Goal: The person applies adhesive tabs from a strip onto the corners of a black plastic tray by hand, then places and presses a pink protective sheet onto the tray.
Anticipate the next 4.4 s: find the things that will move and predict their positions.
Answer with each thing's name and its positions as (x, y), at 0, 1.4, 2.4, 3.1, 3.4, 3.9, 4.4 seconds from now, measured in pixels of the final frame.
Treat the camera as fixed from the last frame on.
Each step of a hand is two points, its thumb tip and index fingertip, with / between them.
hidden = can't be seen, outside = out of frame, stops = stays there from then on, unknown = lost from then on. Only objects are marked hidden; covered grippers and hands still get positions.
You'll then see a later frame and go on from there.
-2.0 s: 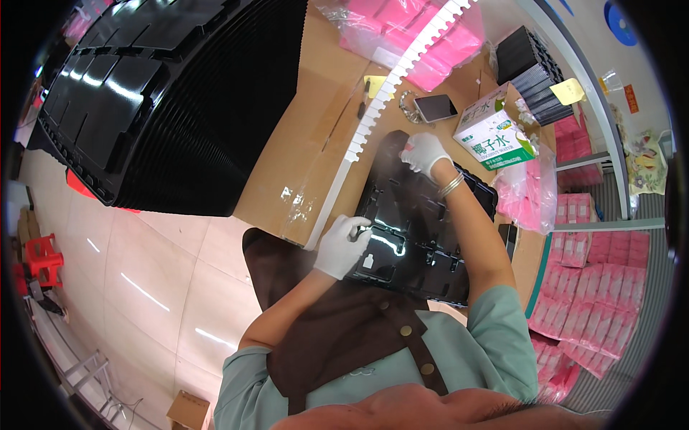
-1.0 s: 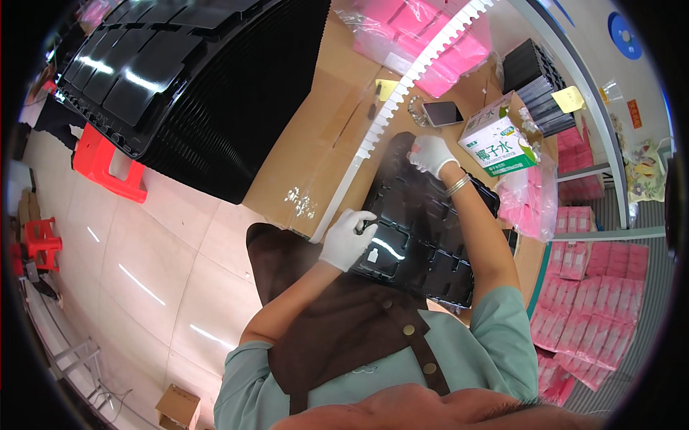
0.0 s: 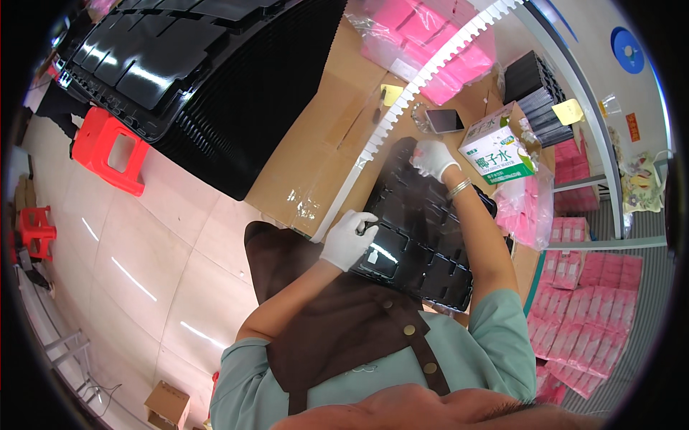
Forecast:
black plastic tray: (424, 226) (428, 226) (429, 229) (440, 232) (440, 231) (438, 232) (450, 235)
pink protective sheet: hidden hidden hidden hidden hidden (518, 203) (496, 190)
small white adhesive tab: (372, 257) (372, 257) (372, 255) (532, 132) hidden hidden hidden
left hand: (375, 230)/(373, 221) (370, 229)/(368, 219) (365, 225)/(364, 216) (365, 220)/(365, 212) (357, 212)/(358, 205) (375, 201)/(377, 198) (464, 202)/(458, 207)
right hand: (412, 160)/(418, 161) (474, 131)/(476, 133) (373, 251)/(373, 246) (532, 139)/(530, 136) (530, 190)/(529, 190) (521, 213)/(519, 213) (483, 234)/(490, 228)

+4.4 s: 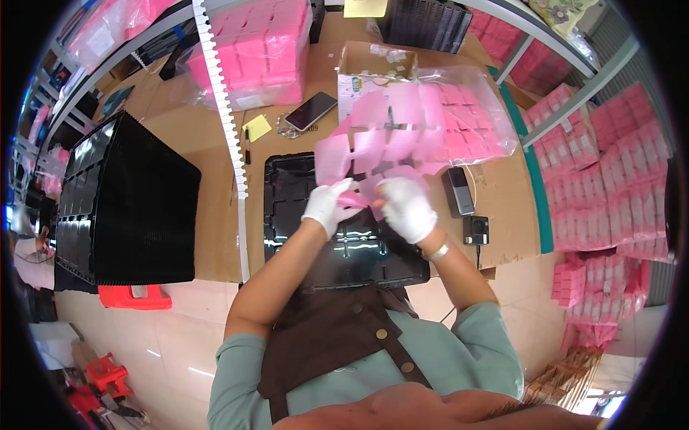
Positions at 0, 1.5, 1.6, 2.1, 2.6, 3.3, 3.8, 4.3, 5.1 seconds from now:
pink protective sheet: (382, 140) (344, 219) (344, 219) (343, 220) (345, 220) (344, 220) (342, 217) (343, 222) (344, 215)
left hand: (346, 179)/(353, 184) (287, 258)/(270, 237) (288, 259)/(272, 239) (274, 258)/(256, 240) (322, 206)/(310, 180) (305, 188)/(288, 170) (290, 284)/(299, 266) (283, 292)/(287, 283) (290, 271)/(261, 242)
right hand: (392, 194)/(394, 184) (418, 262)/(412, 261) (419, 262)/(413, 261) (436, 246)/(433, 236) (370, 202)/(385, 174) (372, 188)/(393, 161) (400, 279)/(393, 255) (428, 278)/(425, 268) (414, 257)/(432, 230)

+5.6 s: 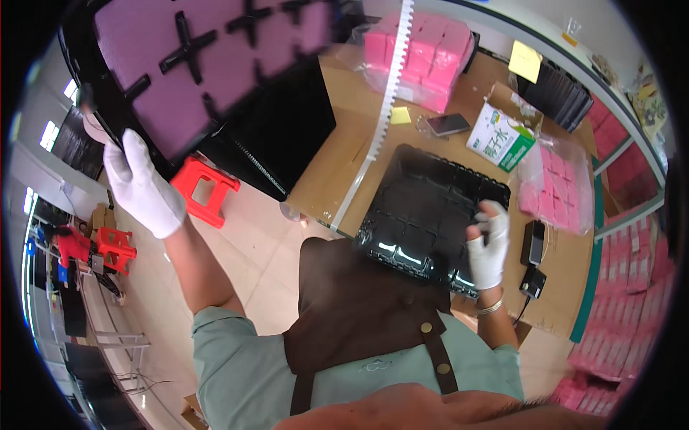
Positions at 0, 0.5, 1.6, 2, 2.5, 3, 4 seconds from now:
black plastic tray: (199, 59) (221, 77) (230, 64) stops
white strip of adhesive tabs: (386, 107) (386, 107) (367, 44) (330, 32) (323, 78) (362, 68) (356, 86)
left hand: (136, 133)/(137, 121) (237, 104)/(237, 98) (329, 199)/(330, 201) (230, 211)/(236, 222) (171, 240)/(179, 248) (325, 147)/(333, 149) (318, 178)/(325, 180)
right hand: (470, 228)/(487, 207) (439, 247)/(441, 238) outside outside outside (367, 178)/(364, 176) (418, 159)/(420, 151)

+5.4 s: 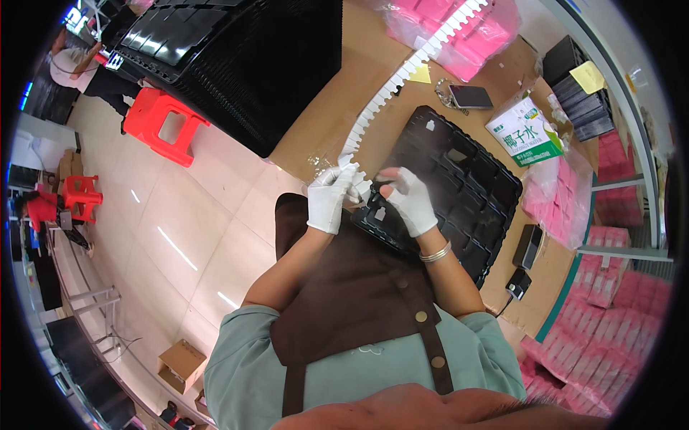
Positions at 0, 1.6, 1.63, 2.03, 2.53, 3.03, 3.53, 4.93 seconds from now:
white strip of adhesive tabs: (388, 91) (406, 94) (406, 94) (380, 97) (394, 102) (395, 103) (393, 101) (390, 100)
small white adhesive tab: hidden (404, 189) (405, 191) (469, 269) (464, 271) (465, 274) hidden hidden
left hand: (349, 167)/(356, 171) (393, 170)/(395, 175) (393, 169)/(395, 173) (365, 172)/(369, 177) (372, 179)/(371, 188) (374, 180)/(371, 190) stops
right hand: (377, 193)/(381, 182) (405, 195)/(409, 194) (407, 196)/(412, 195) (479, 266)/(479, 267) (469, 272)/(473, 271) (473, 278)/(477, 273) (471, 272)/(477, 268) (474, 270)/(473, 267)

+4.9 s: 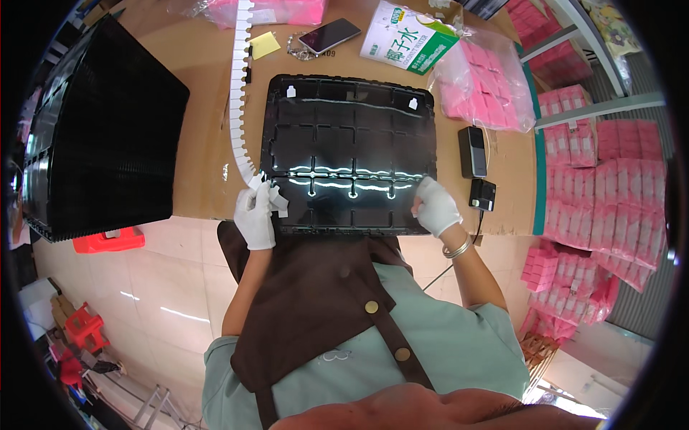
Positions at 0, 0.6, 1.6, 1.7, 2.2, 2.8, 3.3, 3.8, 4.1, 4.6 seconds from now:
white strip of adhesive tabs: (236, 97) (238, 99) (238, 97) (238, 92) (215, 70) (236, 82) (230, 99) (229, 101) (237, 92) (236, 86)
small white adhesive tab: hidden hidden hidden hidden hidden (281, 190) (414, 212) (415, 214) hidden hidden
left hand: (266, 186)/(267, 196) (267, 187)/(266, 197) (267, 186)/(268, 194) (262, 183)/(266, 191) (221, 175)/(229, 173) (247, 164)/(260, 162) (261, 184)/(266, 188) (265, 188)/(267, 192) stops
right hand: (423, 206)/(420, 205) (428, 219)/(422, 215) (432, 206)/(438, 206) (436, 169)/(439, 170) (378, 25)/(369, 18) (290, 190)/(292, 184) (423, 204)/(421, 205) (424, 211)/(425, 205) (427, 198)/(428, 196) (420, 101)/(418, 103)

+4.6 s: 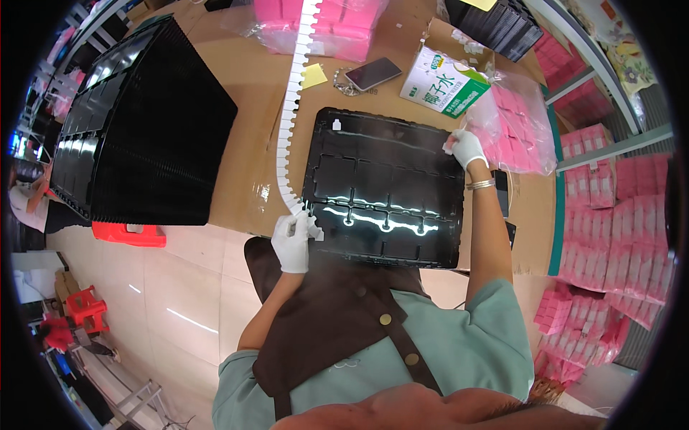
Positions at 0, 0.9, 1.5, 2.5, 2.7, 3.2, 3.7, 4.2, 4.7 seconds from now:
white strip of adhesive tabs: (289, 113) (284, 111) (264, 107) (259, 135) (258, 137) (297, 129) stops
small white adhesive tab: (319, 235) (319, 235) (319, 235) (319, 235) (319, 235) (318, 234) (466, 48) hidden hidden
small white adhesive tab: (448, 147) (440, 135) hidden hidden hidden hidden hidden hidden hidden
left hand: (303, 216)/(305, 218) (304, 218)/(306, 218) (272, 225)/(279, 223) (271, 224)/(276, 222) (271, 222)/(275, 219) (276, 228)/(262, 216) (259, 230)/(251, 219) (267, 217)/(265, 208) (388, 193)/(401, 181)
right hand: (450, 143)/(448, 144) (443, 131)/(441, 131) (346, 121)/(344, 121) (357, 118)/(355, 123) (340, 207)/(335, 208) (338, 224)/(333, 223) (479, 48)/(478, 47) (485, 137)/(486, 138) (504, 136)/(499, 130)

